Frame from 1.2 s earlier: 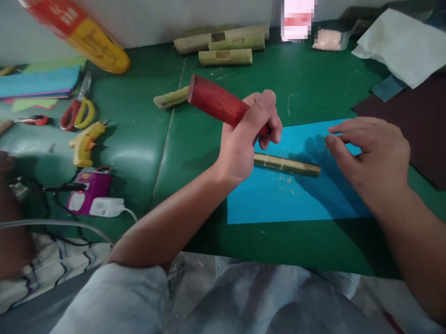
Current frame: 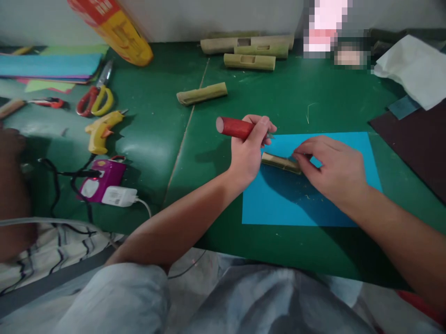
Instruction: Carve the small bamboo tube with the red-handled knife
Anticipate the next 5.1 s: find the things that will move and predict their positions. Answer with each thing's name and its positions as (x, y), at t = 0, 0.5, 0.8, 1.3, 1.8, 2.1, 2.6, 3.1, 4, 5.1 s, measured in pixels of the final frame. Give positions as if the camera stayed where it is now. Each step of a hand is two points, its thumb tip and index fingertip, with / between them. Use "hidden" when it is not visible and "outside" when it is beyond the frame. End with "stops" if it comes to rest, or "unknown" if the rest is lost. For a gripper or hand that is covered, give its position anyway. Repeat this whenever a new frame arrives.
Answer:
red-handled carving knife: (244, 131) (255, 146) (261, 150) (257, 150) (256, 151) (271, 173) (379, 155) (375, 153) (377, 156) (374, 147)
small thin bamboo tube: (287, 164) (286, 165) (286, 165) (289, 165) (299, 164) (307, 171) (302, 166) stops
left hand: (268, 107)/(265, 130) (283, 130)/(278, 136) (291, 139)/(285, 142) (287, 136)/(282, 141) (286, 143)/(274, 126) (306, 167)/(289, 127) (300, 171)/(297, 155) (291, 171)/(291, 166) (292, 170)/(292, 164) (298, 173)/(297, 166)
right hand: (297, 153)/(291, 155) (286, 168)/(281, 163) (284, 165)/(281, 166) (298, 151)/(293, 158) (310, 147)/(316, 155) (292, 164)/(283, 149) (327, 146)/(330, 136) (318, 138)/(322, 149) (314, 147)/(314, 152) (310, 149)/(316, 160)

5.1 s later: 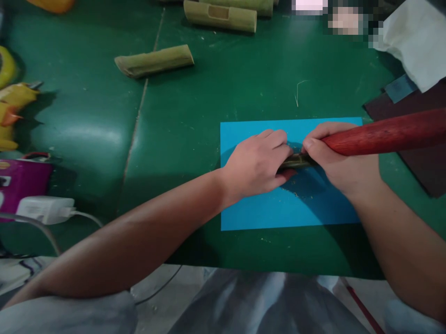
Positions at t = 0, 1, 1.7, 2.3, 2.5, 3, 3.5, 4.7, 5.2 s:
red-handled carving knife: (376, 137) (350, 129) (366, 120) (367, 124) (364, 124) (365, 121) (365, 121) (375, 131) (373, 135)
left hand: (286, 167)/(285, 158) (290, 160)/(284, 157) (287, 164)/(285, 156) (290, 164)/(285, 157) (289, 165)/(286, 157) (289, 164)/(285, 156) (288, 164)/(284, 157) (297, 171)/(289, 159) (290, 167)/(291, 163)
right hand: (300, 139)/(307, 153) (287, 128)/(301, 146) (302, 128)/(309, 144) (300, 129)/(309, 148) (299, 130)/(305, 145) (298, 127)/(308, 145) (299, 119)/(308, 145) (308, 133)/(314, 153) (302, 133)/(312, 155)

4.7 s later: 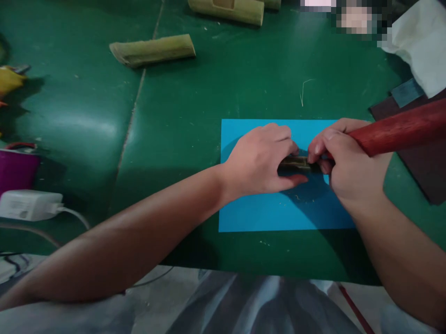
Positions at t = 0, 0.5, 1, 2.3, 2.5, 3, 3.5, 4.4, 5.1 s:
red-handled carving knife: (387, 135) (383, 139) (383, 138) (383, 124) (379, 124) (376, 118) (379, 115) (375, 115) (384, 115)
right hand: (314, 134)/(320, 155) (308, 134)/(317, 157) (309, 137)/(319, 158) (312, 135)/(320, 154) (307, 130)/(318, 150) (307, 132)/(317, 147) (309, 130)/(319, 148) (311, 131)/(317, 144) (314, 132)/(322, 148)

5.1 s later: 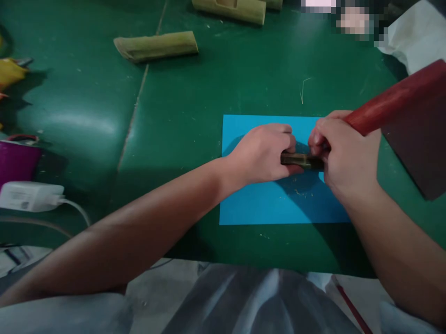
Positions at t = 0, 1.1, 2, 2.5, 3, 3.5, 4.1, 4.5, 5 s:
red-handled carving knife: (379, 110) (371, 111) (372, 111) (367, 110) (368, 111) (369, 107) (369, 110) (369, 110) (372, 119)
right hand: (313, 128)/(320, 144) (309, 125)/(315, 139) (309, 125)/(316, 139) (301, 125)/(318, 144) (308, 126)/(314, 139) (301, 121)/(318, 143) (308, 128)/(314, 139) stops

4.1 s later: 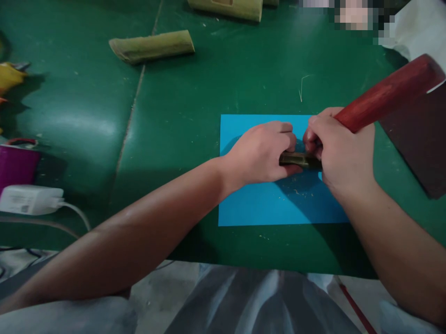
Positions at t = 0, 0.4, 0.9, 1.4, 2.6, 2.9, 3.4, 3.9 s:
red-handled carving knife: (371, 106) (370, 106) (374, 116) (382, 131) (369, 129) (364, 126) (382, 119) (373, 118)
small thin bamboo tube: (293, 159) (293, 160) (295, 164) (294, 165) (296, 167) (292, 165) (294, 163) (293, 161)
right hand: (307, 127)/(315, 138) (307, 126)/(316, 139) (307, 127)/(317, 144) (312, 124)/(321, 152) (304, 130)/(313, 149) (304, 132)/(313, 150) (313, 127)/(318, 144) (306, 132)/(315, 151)

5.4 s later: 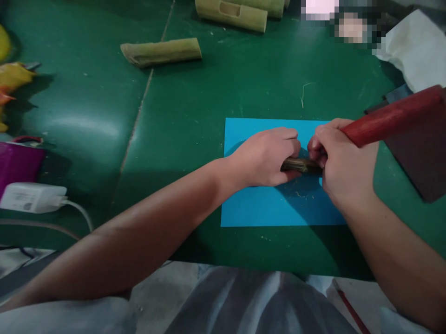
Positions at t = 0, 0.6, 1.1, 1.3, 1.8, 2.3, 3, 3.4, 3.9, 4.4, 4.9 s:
red-handled carving knife: (376, 125) (373, 127) (381, 122) (376, 122) (368, 114) (376, 119) (365, 118) (367, 113) (379, 110) (376, 109) (374, 106)
small thin bamboo tube: (295, 164) (294, 164) (293, 162) (293, 164) (295, 158) (295, 157) (294, 158) (295, 156) (296, 158) (296, 158) (294, 155)
left hand: (293, 168)/(288, 164) (294, 169)/(291, 162) (292, 168)/(288, 162) (291, 169)/(287, 163) (292, 165)/(290, 157) (292, 163)/(291, 155) (299, 165)/(290, 151) (297, 162)/(294, 153) (294, 163)/(292, 155) stops
right hand: (312, 132)/(317, 147) (309, 133)/(317, 147) (315, 129)/(321, 146) (311, 128)/(318, 146) (305, 123)/(318, 138) (316, 124)/(321, 140) (301, 120)/(312, 138) (308, 123)/(317, 136) (317, 123)/(325, 139) (310, 120)/(319, 137) (309, 118)/(321, 141)

